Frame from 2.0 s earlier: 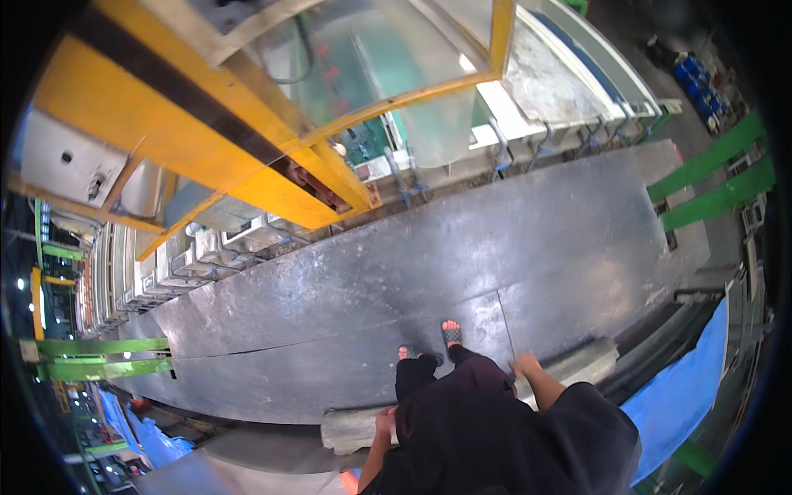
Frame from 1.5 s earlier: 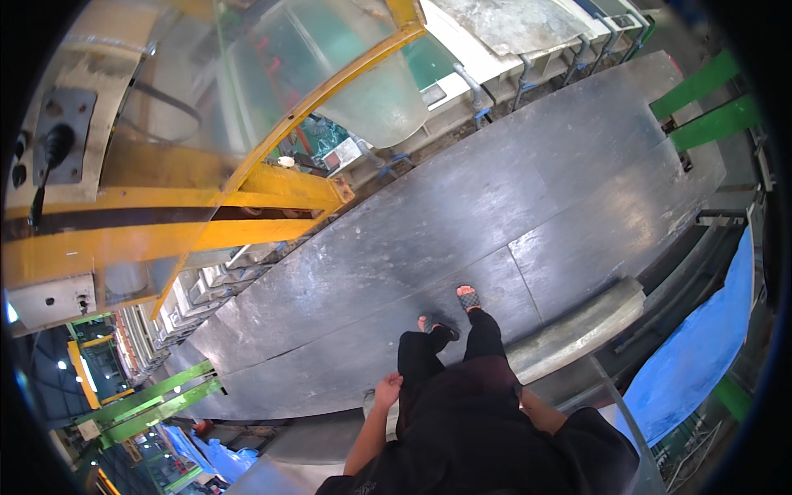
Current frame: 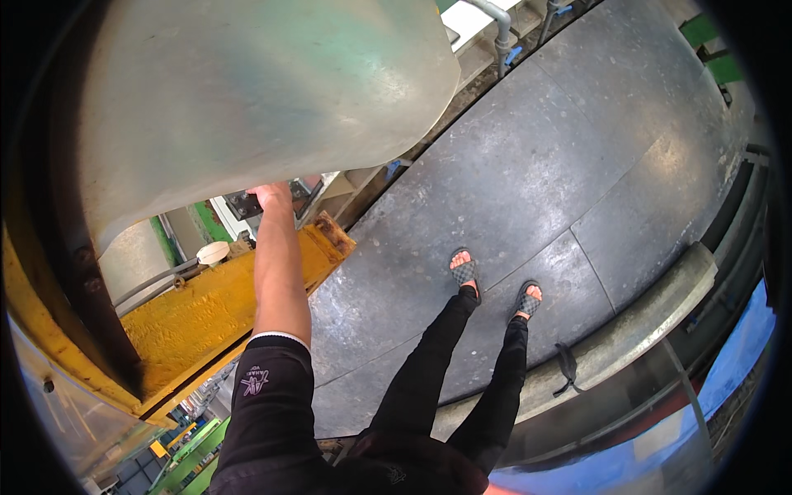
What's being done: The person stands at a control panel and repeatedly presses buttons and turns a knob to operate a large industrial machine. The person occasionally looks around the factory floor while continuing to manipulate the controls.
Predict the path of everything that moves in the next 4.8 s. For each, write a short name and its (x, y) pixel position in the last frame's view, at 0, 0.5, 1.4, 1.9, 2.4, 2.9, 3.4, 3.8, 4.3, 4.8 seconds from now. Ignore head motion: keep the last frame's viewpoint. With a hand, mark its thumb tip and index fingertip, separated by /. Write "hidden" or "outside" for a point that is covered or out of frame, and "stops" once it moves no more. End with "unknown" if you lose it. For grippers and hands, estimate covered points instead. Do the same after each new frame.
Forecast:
left hand: (279, 181)/(271, 170) (280, 182)/(273, 167) (281, 188)/(273, 172) (283, 187)/(276, 177) (357, 169)/(354, 165) (432, 378)/(418, 366) (474, 383)/(469, 366) outside (386, 414)/(387, 408) (424, 421)/(427, 417)
right hand: (526, 414)/(531, 411) (524, 415)/(530, 412) (520, 415)/(525, 413) (523, 416)/(528, 413) (530, 418)/(535, 414) (559, 437)/(559, 433) (495, 490)/(512, 468) (570, 427)/(542, 391) (527, 447)/(537, 417) (488, 434)/(509, 406)

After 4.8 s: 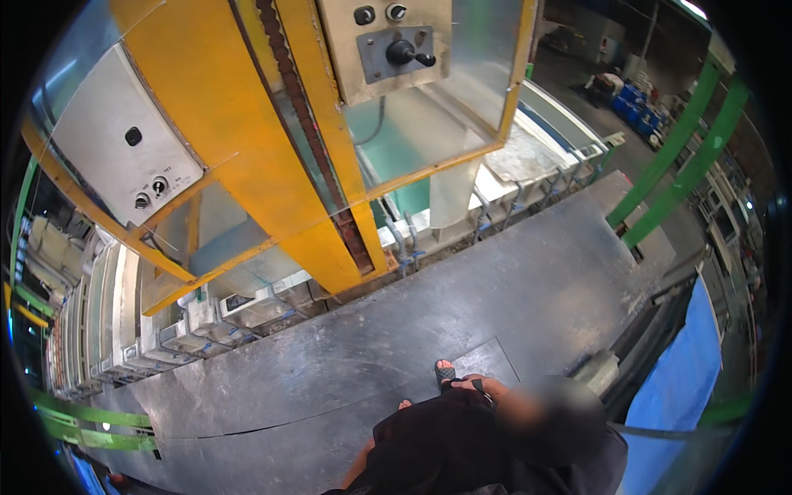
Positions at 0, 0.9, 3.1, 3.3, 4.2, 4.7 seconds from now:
black joystick lever: (411, 56) (403, 58) hidden hidden hidden (398, 32)
left hand: (374, 437)/(375, 438) (400, 414)/(401, 418) (404, 407)/(404, 411) (407, 404)/(407, 409) (405, 405)/(404, 409) (402, 412)/(403, 415)
right hand: (452, 385)/(461, 384) (417, 70)/(425, 40) (418, 49)/(417, 51) (415, 41)/(415, 43) (412, 23)/(414, 34) (413, 24)/(416, 34)

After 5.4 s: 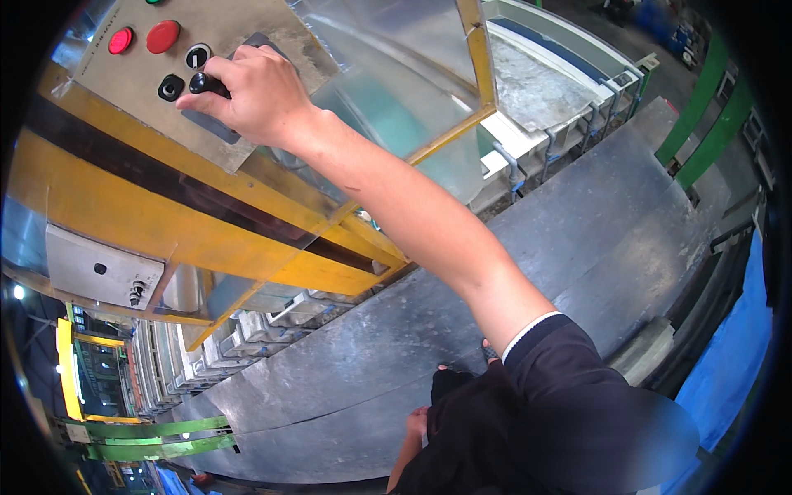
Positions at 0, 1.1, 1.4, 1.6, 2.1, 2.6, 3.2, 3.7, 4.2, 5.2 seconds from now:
black joystick lever: (205, 84) (212, 79) (219, 78) (219, 83) (220, 98) (221, 112) (222, 91) (220, 86) (256, 53) (256, 73)
left hand: (425, 407)/(427, 409) (440, 401)/(438, 403) (442, 403)/(441, 405) (440, 404)/(441, 406) (440, 404)/(441, 406) (442, 402)/(443, 405) (442, 402)/(442, 405) (440, 402)/(441, 404) (444, 401)/(446, 404) (446, 406)/(448, 408)
right hand: (185, 109)/(216, 86) (196, 81)/(223, 91) (197, 80)/(225, 92) (196, 79)/(224, 90) (195, 78)/(224, 90) (194, 78)/(221, 93) (197, 74)/(221, 90) (195, 77)/(212, 89) (232, 31)/(246, 49) (252, 63)/(257, 71)

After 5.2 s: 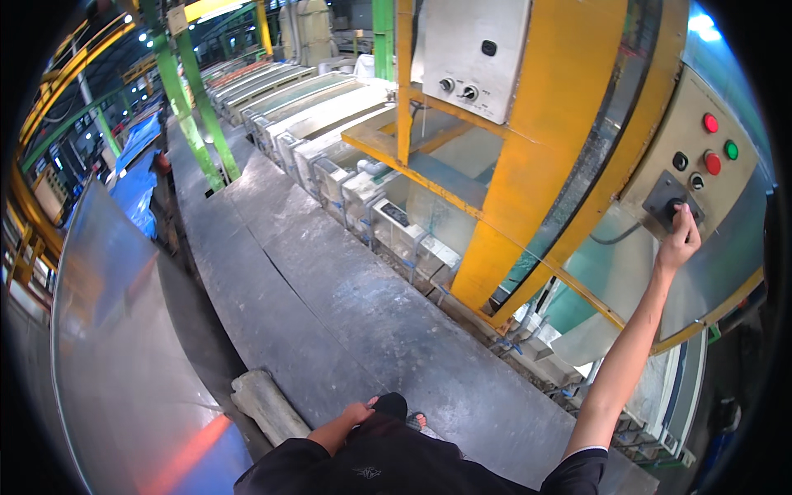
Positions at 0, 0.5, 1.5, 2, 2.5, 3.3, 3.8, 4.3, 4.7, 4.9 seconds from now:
black joystick lever: (677, 209) (680, 210) (678, 211) (679, 212) (679, 209) (695, 216) (686, 207) (688, 209) (681, 205) (680, 206)
left hand: (374, 411)/(368, 412) (355, 401)/(349, 404) (331, 405)/(328, 405) (330, 404)/(328, 404) (334, 407)/(331, 408) (344, 320)/(372, 328) (345, 317)/(371, 324) (338, 316)/(365, 320) (350, 371)/(350, 378) (333, 401)/(329, 405)
right hand: (685, 209)/(677, 207) (696, 210)/(680, 231) (690, 206)/(678, 223) (689, 206)/(677, 223) (689, 204)/(676, 222) (704, 213)/(697, 209) (698, 204)/(694, 201) (699, 208)/(697, 202) (694, 202)/(688, 200) (692, 202)/(683, 213)

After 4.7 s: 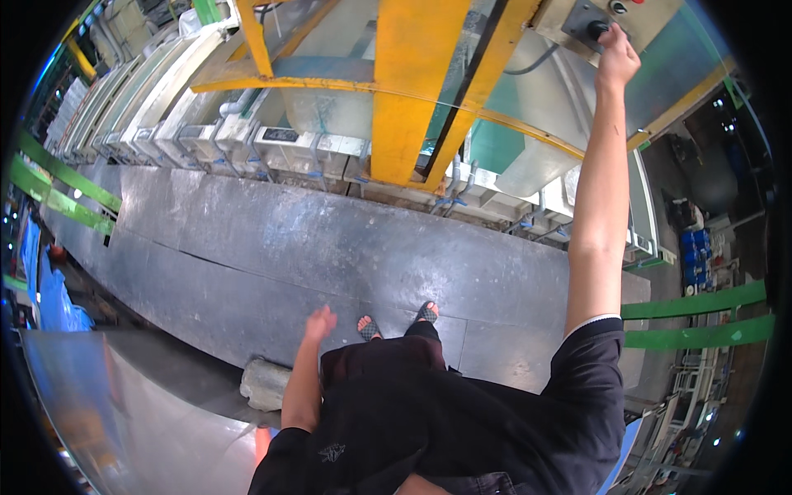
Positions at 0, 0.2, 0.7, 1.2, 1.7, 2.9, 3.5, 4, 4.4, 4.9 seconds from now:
left hand: (327, 307)/(331, 314) (331, 344)/(330, 350) (339, 345)/(337, 346) (343, 344)/(340, 346) (342, 343)/(340, 344) (342, 340)/(338, 343) (337, 345)/(335, 348) stops
right hand: (616, 28)/(608, 27) (615, 28)/(607, 37) (616, 34)/(611, 26) (614, 38)/(605, 37) stops

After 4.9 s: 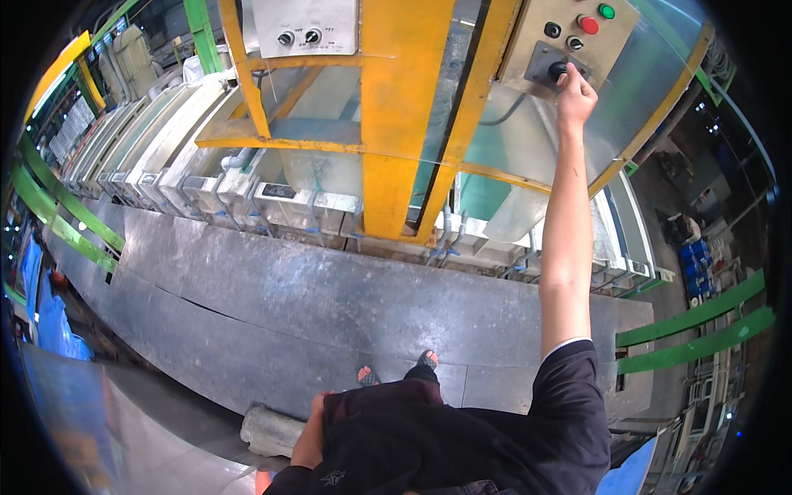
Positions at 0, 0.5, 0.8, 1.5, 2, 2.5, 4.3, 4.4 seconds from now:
left hand: (334, 392)/(333, 395) (338, 389)/(337, 392) (351, 389)/(348, 392) (358, 387)/(354, 390) (351, 385)/(346, 388) (351, 389)/(347, 391) (355, 385)/(351, 387) (356, 385)/(352, 388)
right hand: (570, 65)/(560, 80) (568, 65)/(560, 82) (569, 65)/(560, 81) (572, 69)/(565, 88) stops

